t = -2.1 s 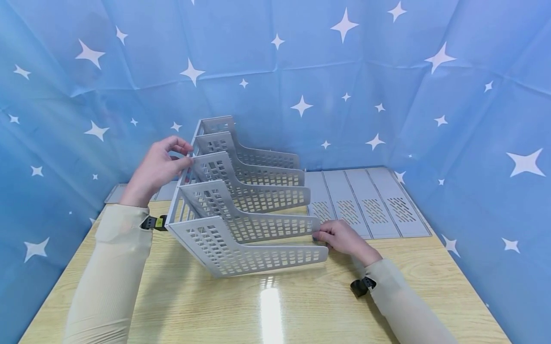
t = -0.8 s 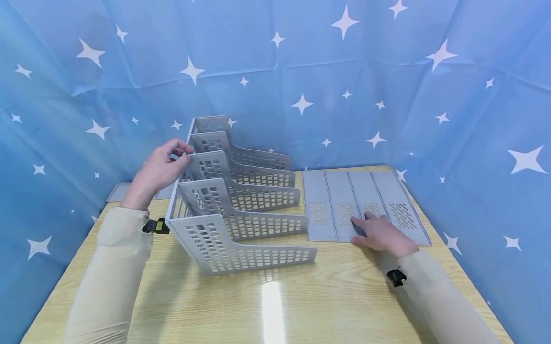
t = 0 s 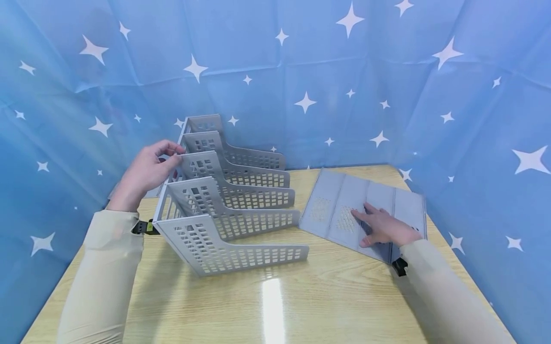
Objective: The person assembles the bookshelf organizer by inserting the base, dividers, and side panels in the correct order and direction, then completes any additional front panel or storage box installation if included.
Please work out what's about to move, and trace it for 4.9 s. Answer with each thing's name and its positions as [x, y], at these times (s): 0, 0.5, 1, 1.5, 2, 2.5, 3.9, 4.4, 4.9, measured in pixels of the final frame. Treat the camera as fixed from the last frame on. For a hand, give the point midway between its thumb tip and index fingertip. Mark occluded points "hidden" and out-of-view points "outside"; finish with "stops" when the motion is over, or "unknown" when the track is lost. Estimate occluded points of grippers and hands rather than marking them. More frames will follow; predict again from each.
gray file rack with perforated dividers: [220, 197] [217, 198] [221, 198] [224, 200] [227, 198] [228, 197] [232, 195] stops
large gray grooved back panel: [364, 212] [366, 222] [353, 216] [353, 212] stops
left hand: [190, 153] [189, 152] [193, 152] [198, 154] [201, 152] [202, 150] [202, 147] [206, 148] [210, 147]
right hand: [362, 230] [349, 229] [338, 223] [341, 208] [339, 209] [319, 266] [334, 260] stops

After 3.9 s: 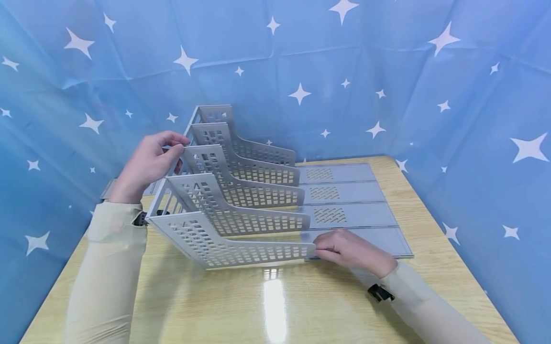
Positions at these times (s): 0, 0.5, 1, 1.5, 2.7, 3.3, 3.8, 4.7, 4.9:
gray file rack with perforated dividers: [224, 192] [227, 192] [227, 192] [227, 192] [226, 193] [225, 202] [225, 201] [224, 210] [224, 210]
right hand: [330, 255] [331, 257] [327, 255] [318, 227] [312, 204] [313, 202] [305, 192] [311, 192] [306, 179]

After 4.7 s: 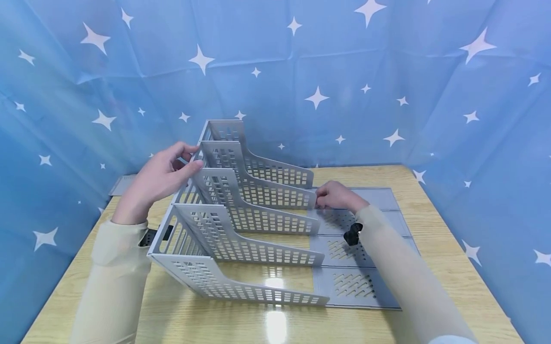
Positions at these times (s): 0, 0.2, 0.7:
right hand: [324, 200] [319, 186] [316, 188]

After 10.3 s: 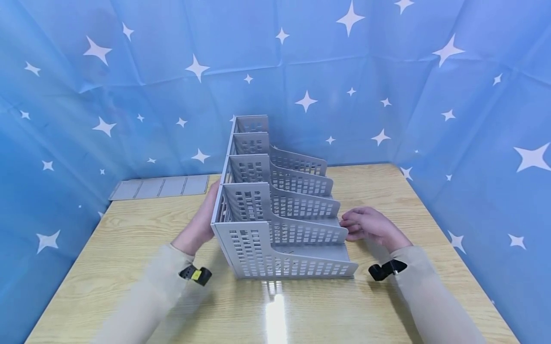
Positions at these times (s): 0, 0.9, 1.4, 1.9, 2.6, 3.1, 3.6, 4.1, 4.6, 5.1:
gray file rack with perforated dividers: [268, 203] [264, 201] [252, 200] [263, 197] [293, 199] stops
large gray grooved back panel: [295, 224] [295, 223] [295, 217] [321, 203] [341, 185] [335, 180] [339, 173] [321, 167] [305, 161] [296, 154]
right hand: [350, 217] [348, 217] [343, 219] [369, 181] [384, 170] [363, 175] [385, 165] [386, 147] [386, 148] [375, 124]

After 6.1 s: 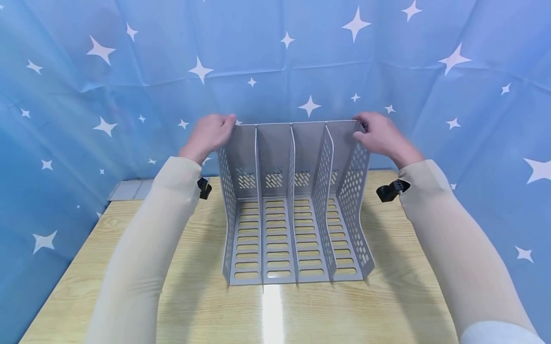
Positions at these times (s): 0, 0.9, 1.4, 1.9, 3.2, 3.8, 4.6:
left hand: [236, 122] [254, 118] [252, 121] [253, 119] [256, 121] [260, 124] [281, 131]
right hand: [361, 124] [349, 126] [351, 129] [348, 129] [348, 142] [348, 134] [322, 131]

